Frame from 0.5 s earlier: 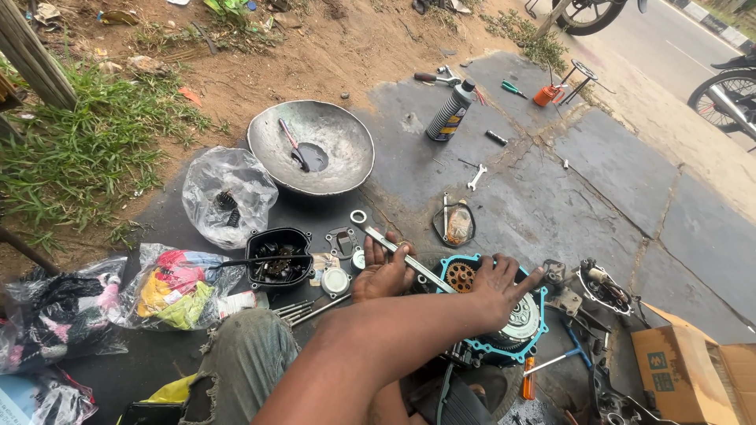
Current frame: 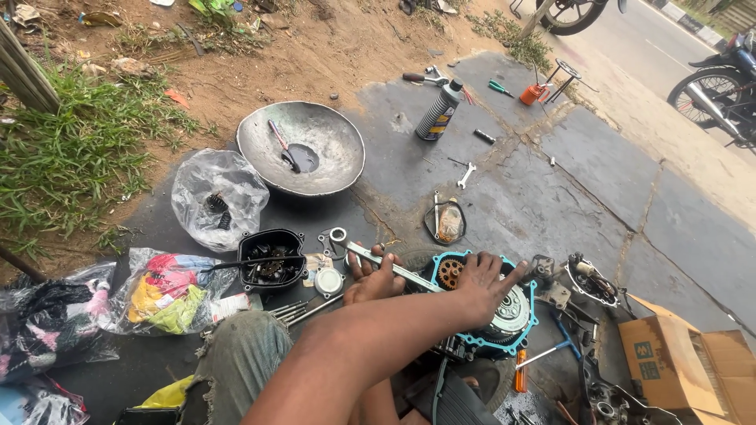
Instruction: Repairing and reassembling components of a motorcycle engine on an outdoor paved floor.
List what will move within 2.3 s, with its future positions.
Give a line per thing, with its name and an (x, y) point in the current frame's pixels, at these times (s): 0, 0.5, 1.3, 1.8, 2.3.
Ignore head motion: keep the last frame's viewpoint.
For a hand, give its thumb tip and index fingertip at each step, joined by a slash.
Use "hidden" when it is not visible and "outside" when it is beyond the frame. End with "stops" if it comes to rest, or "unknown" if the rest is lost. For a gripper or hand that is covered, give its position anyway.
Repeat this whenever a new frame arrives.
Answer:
long silver ring spanner: (398, 269) (395, 274) (396, 273) (396, 272) (393, 288)
left hand: (481, 302)/(524, 259) (464, 327)/(476, 287) (469, 301)/(458, 247) (470, 301)/(454, 252) (475, 292)/(457, 253)
right hand: (384, 263)/(386, 264) (399, 264)/(391, 262) (384, 285)/(385, 276) (386, 280)/(381, 274) (374, 276)/(363, 269)

